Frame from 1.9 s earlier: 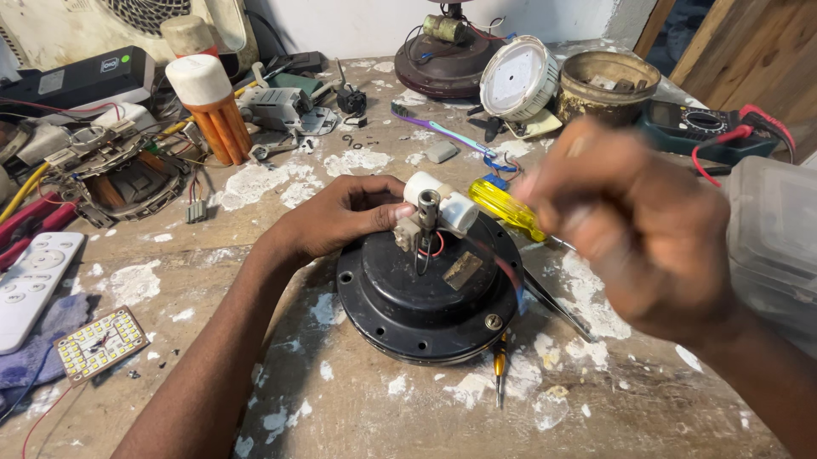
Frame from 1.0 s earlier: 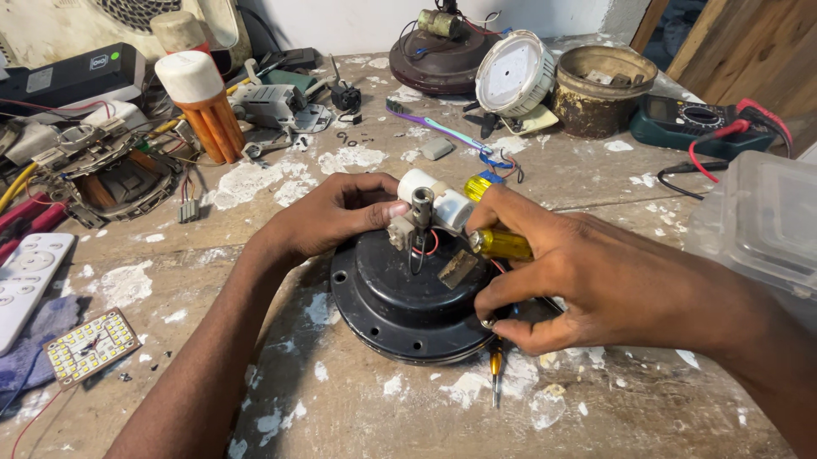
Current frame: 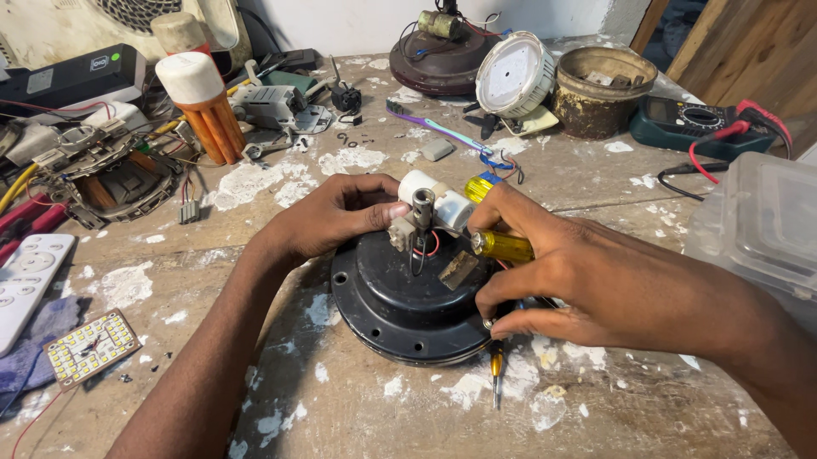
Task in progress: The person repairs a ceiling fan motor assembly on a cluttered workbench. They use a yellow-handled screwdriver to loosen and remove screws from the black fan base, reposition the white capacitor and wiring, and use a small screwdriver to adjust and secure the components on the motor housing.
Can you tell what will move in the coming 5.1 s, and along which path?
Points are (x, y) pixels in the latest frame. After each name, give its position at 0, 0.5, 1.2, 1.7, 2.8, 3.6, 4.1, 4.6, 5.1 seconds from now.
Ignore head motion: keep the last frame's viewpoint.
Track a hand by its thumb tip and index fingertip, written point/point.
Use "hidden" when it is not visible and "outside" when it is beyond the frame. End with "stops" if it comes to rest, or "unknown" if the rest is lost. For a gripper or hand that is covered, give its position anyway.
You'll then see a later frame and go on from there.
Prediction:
yellow-handled screwdriver with brownish shaft: (502, 246) (506, 241) (508, 240) (507, 244) (505, 236) (507, 220) (502, 236) (502, 247) (536, 197)
metal screw: (488, 324) (489, 324) (489, 324) (490, 320) (489, 321) (488, 318) (484, 319) (483, 323) (487, 284)
right hand: (502, 345)/(493, 315) (503, 342)/(489, 314) (504, 346)/(488, 320) (511, 368)/(482, 325) (507, 346)/(492, 312) (496, 347)/(504, 300) (486, 349)/(503, 311) (490, 344)/(486, 317) (503, 296)/(484, 274)

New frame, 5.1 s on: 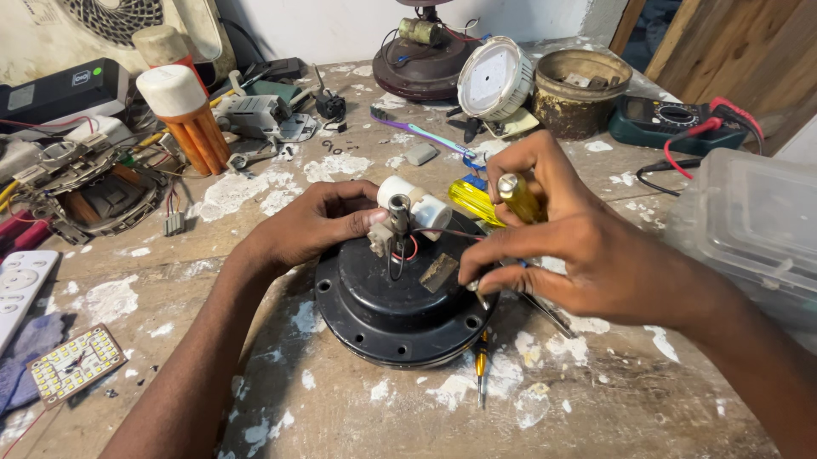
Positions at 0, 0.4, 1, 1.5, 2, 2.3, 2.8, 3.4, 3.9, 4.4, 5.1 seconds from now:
black ceiling fan motor with white capacitor: (405, 284) (398, 283) (380, 281) (397, 280) (405, 280) (411, 278) (415, 280) (409, 279) (403, 280) (407, 279) (410, 278)
yellow-handled screwdriver with brownish shaft: (518, 198) (566, 161) (589, 208) (611, 199) (518, 222) (523, 213) (527, 193) (431, 343) (445, 379) (437, 338) (483, 340)
metal screw: (472, 286) (528, 254) (610, 302) hidden hidden hidden hidden hidden hidden hidden hidden
left hand: (381, 219)/(394, 214) (372, 222)/(381, 220) (354, 222)/(371, 212) (360, 219)/(355, 229) (359, 220)/(359, 212) (351, 221)/(374, 157) (333, 279)/(387, 185) (342, 287)/(352, 229) (354, 242)/(355, 234) (364, 236)/(341, 229) (367, 234)/(398, 206)
right hand: (490, 297)/(470, 275) (549, 264)/(529, 243) (636, 314)/(604, 280) (603, 304)/(599, 254) (505, 325)/(493, 236) (515, 295)/(494, 231) (528, 234)/(490, 185) (451, 418)/(434, 390) (436, 407)/(435, 409) (446, 402)/(424, 391) (462, 346)/(465, 311)

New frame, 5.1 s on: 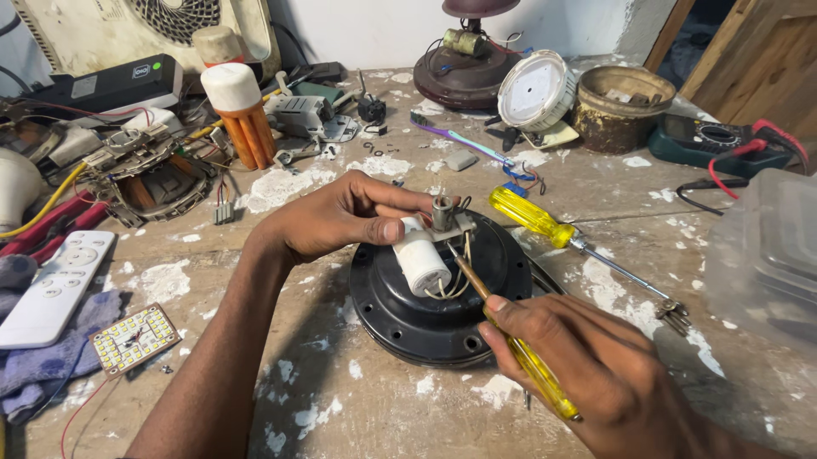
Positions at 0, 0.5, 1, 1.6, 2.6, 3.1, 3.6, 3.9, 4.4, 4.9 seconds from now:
yellow-handled screwdriver with brownish shaft: (518, 344) (510, 338) (507, 300) (495, 309) (504, 302) (495, 290) (512, 305) (498, 301) (494, 282) (528, 305)
right hand: (495, 350)/(503, 315) (501, 351)/(489, 288) (556, 364)/(501, 296) (484, 415)/(479, 315) (498, 337)/(529, 280) (502, 326)/(502, 263) (543, 338)/(493, 278) (524, 340)/(487, 292) (501, 322)/(508, 267) (489, 328)/(482, 256)

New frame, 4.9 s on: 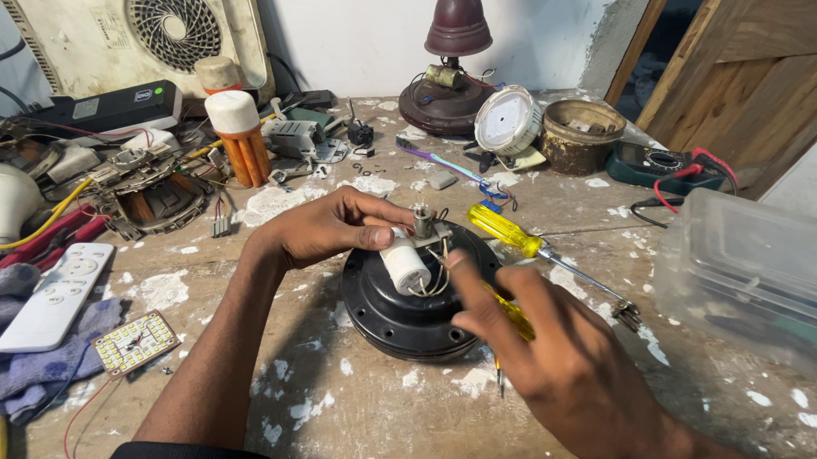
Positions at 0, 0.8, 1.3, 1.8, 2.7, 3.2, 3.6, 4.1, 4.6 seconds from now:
yellow-handled screwdriver with brownish shaft: (503, 309) (485, 300) (474, 302) (459, 285) (485, 284) (472, 280) (480, 295) stops
right hand: (469, 331)/(461, 264) (496, 323)/(464, 274) (464, 317)/(484, 273) (450, 295)/(466, 268) (466, 312)/(469, 258) (483, 309)/(488, 286) (494, 331)/(480, 297) (478, 307)/(490, 261) (473, 299)/(466, 331)

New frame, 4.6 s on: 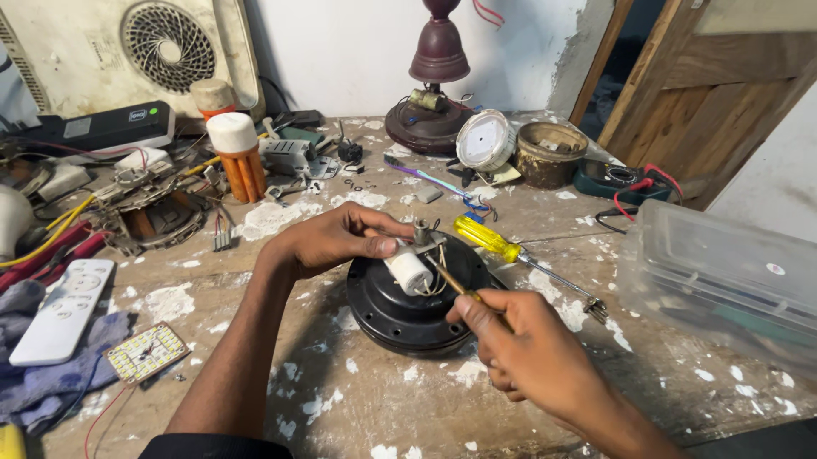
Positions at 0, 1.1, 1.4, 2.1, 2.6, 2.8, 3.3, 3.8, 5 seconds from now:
yellow-handled screwdriver with brownish shaft: (471, 300) (448, 281) (476, 295) (459, 292) (462, 304) (459, 297) (481, 304) (477, 293) (474, 309)
right hand: (461, 303)/(454, 334) (478, 305)/(464, 270) (479, 317)/(463, 269) (477, 332)/(465, 299) (476, 339)/(470, 296) (492, 344)/(482, 292) (528, 351)/(500, 311) (484, 305)/(470, 283) (486, 301)/(457, 311)

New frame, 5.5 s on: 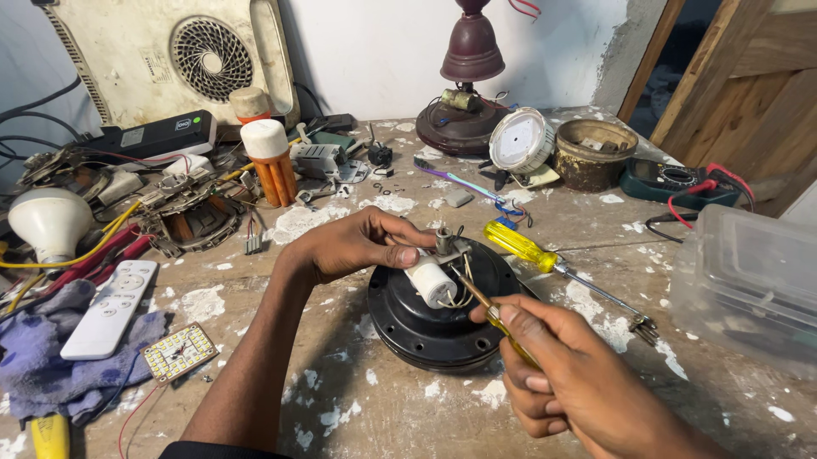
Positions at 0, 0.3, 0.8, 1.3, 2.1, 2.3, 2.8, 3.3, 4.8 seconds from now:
yellow-handled screwdriver with brownish shaft: (498, 319) (492, 307) (470, 287) (485, 316) (500, 305) (493, 301) (465, 293) (495, 316) (487, 326)
right hand: (509, 315)/(479, 325) (492, 320)/(477, 299) (506, 337)/(495, 287) (490, 344)/(493, 305) (484, 313)/(501, 274) (484, 319)/(500, 291) (505, 338)/(486, 293) (492, 338)/(493, 287) (497, 344)/(476, 295)

